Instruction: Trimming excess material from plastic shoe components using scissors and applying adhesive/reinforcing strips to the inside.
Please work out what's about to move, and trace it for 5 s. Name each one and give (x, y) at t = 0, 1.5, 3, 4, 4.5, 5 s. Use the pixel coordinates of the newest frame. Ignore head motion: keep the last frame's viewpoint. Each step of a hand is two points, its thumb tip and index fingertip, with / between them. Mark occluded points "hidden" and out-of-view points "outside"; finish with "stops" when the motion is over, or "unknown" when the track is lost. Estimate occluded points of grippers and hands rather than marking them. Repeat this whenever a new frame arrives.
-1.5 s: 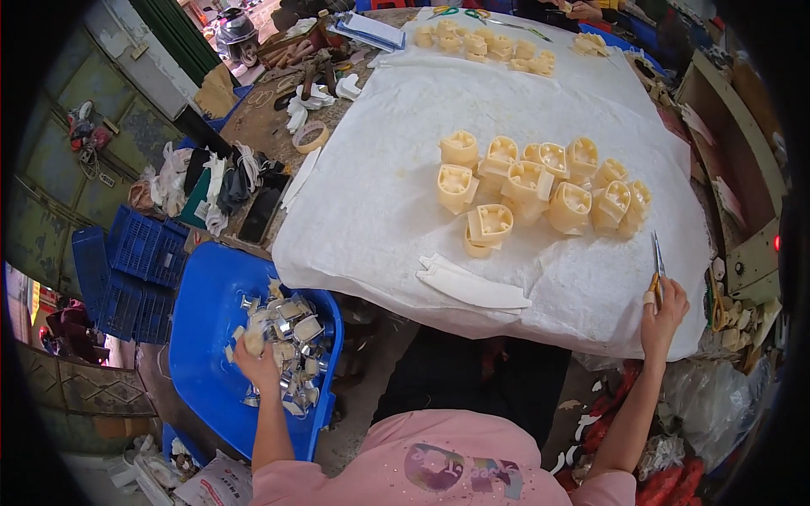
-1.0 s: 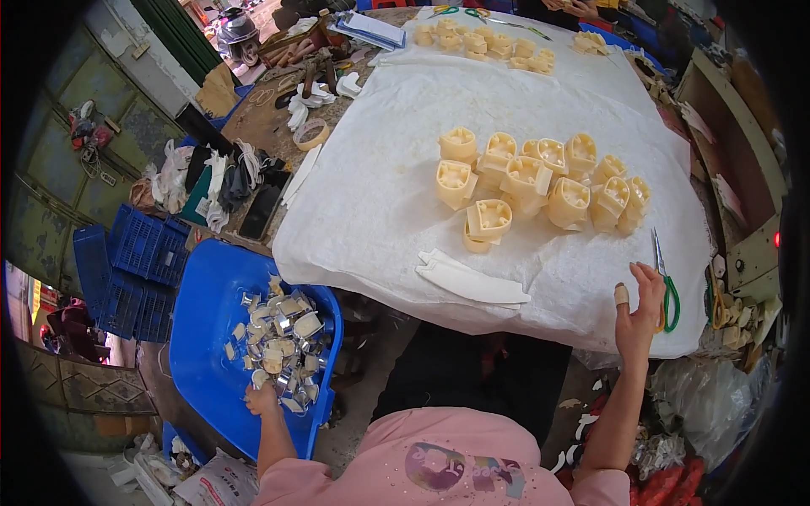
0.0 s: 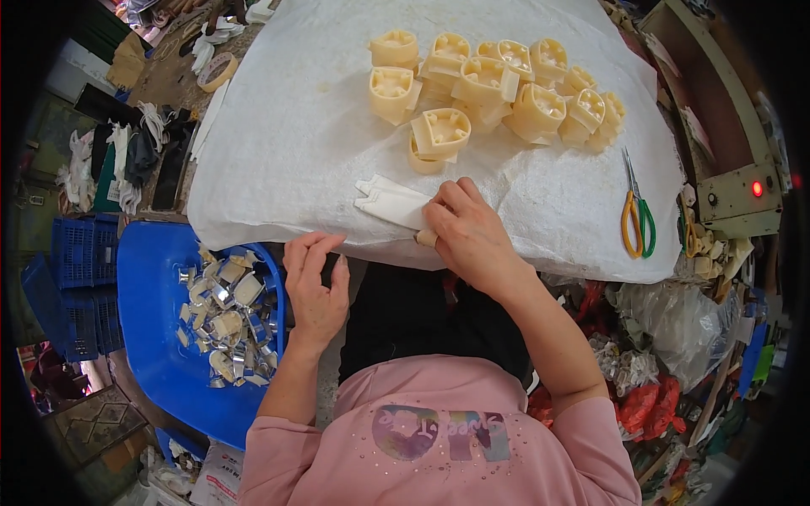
white and silver covering strip: (405, 205) (570, 173) (407, 135) (516, 153) (554, 169) (476, 234)
cream plastic shoe heel: (444, 129) (444, 129) (484, 145) (563, 185) (592, 220) (610, 236)
cream plastic shoe heel: (429, 142) (429, 142) (471, 148) (547, 179) (556, 176) (556, 176)
left hand: (337, 259)/(337, 239) (398, 235)/(410, 224) (387, 142)/(401, 123) (504, 157)/(519, 144) (557, 172)/(564, 174) (464, 219)/(488, 206)
right hand: (430, 235)/(435, 222) (582, 188)/(579, 181) (495, 172)/(483, 128) (579, 204)/(563, 169) (603, 234)/(602, 202) (603, 249)/(625, 227)

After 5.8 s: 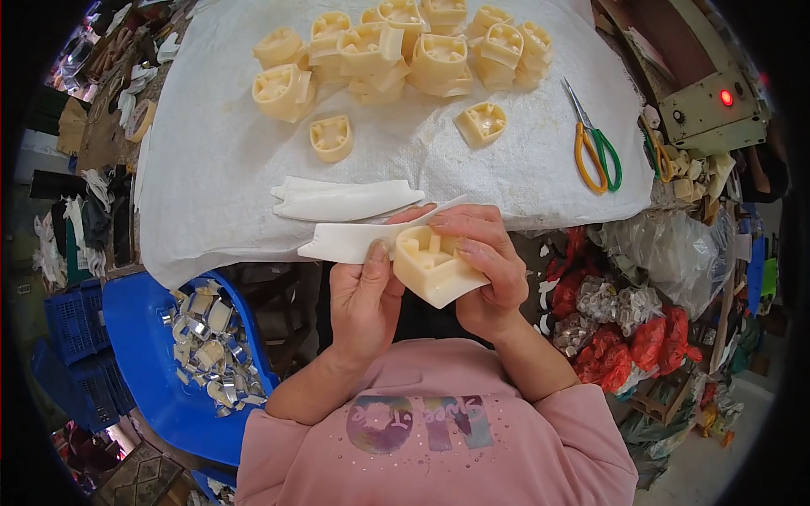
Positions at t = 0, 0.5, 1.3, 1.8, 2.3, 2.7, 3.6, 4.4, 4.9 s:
white and silver covering strip: (386, 226) (375, 239) (383, 235) (412, 231) (418, 229) (408, 262) (414, 261) (415, 249) (419, 254)
cream plastic shoe heel: (434, 262) (434, 256) (426, 249) (423, 245) (426, 243) (424, 263) (421, 273) (422, 265) (430, 272)
right hand: (446, 254)/(456, 248) (448, 251)/(454, 242) (445, 266)/(438, 246) (446, 270)/(427, 256) (442, 267)/(428, 255) (447, 277)/(428, 261) (448, 290)/(425, 276) (454, 283)/(438, 261) (457, 286)/(441, 261)

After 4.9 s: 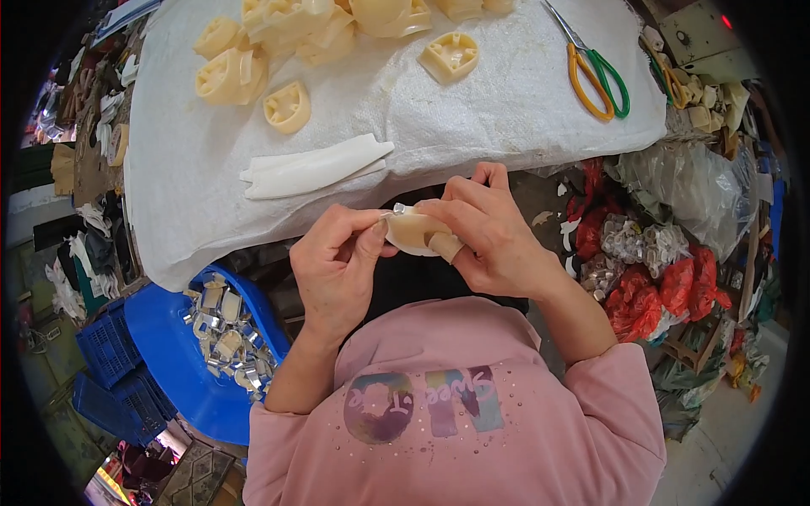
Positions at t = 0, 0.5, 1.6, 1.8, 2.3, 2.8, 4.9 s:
white and silver covering strip: (397, 213) (390, 213) (416, 260) (404, 224) (409, 223) (382, 202) (441, 228)
cream plastic shoe heel: (413, 231) (403, 230) (429, 247) (424, 235) (430, 238) (402, 223) (427, 228)
left hand: (381, 220)/(386, 216) (378, 219)/(385, 219) (415, 221)/(401, 228) (405, 228)/(399, 226) (417, 230)/(397, 223) (403, 239)/(386, 236) (420, 233)/(405, 235)
right hand: (449, 242)/(422, 218) (441, 240)/(421, 221) (458, 243)/(429, 236) (462, 233)/(426, 223) (462, 236)/(424, 228) (433, 244)/(401, 228) (446, 226)/(423, 185)

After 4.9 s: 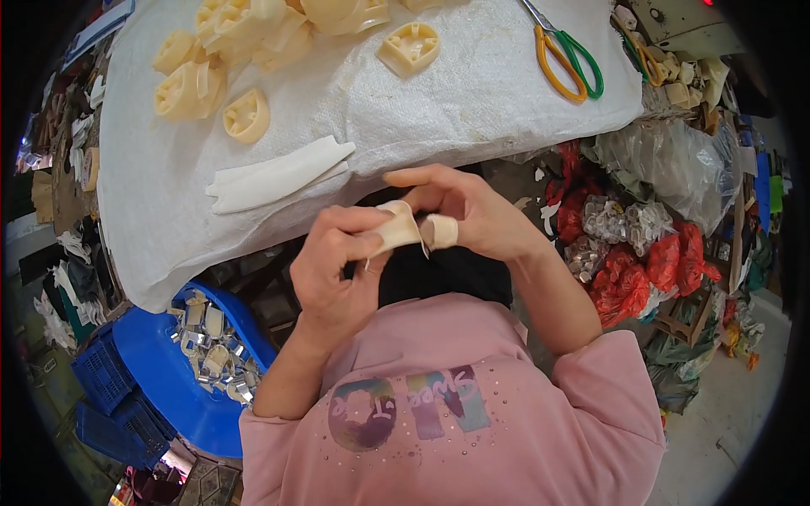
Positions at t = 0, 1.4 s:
white and silver covering strip: (408, 228) (401, 190)
left hand: (387, 235)/(371, 239) (389, 216)/(374, 214)
right hand: (413, 226)/(387, 184) (408, 210)/(407, 188)

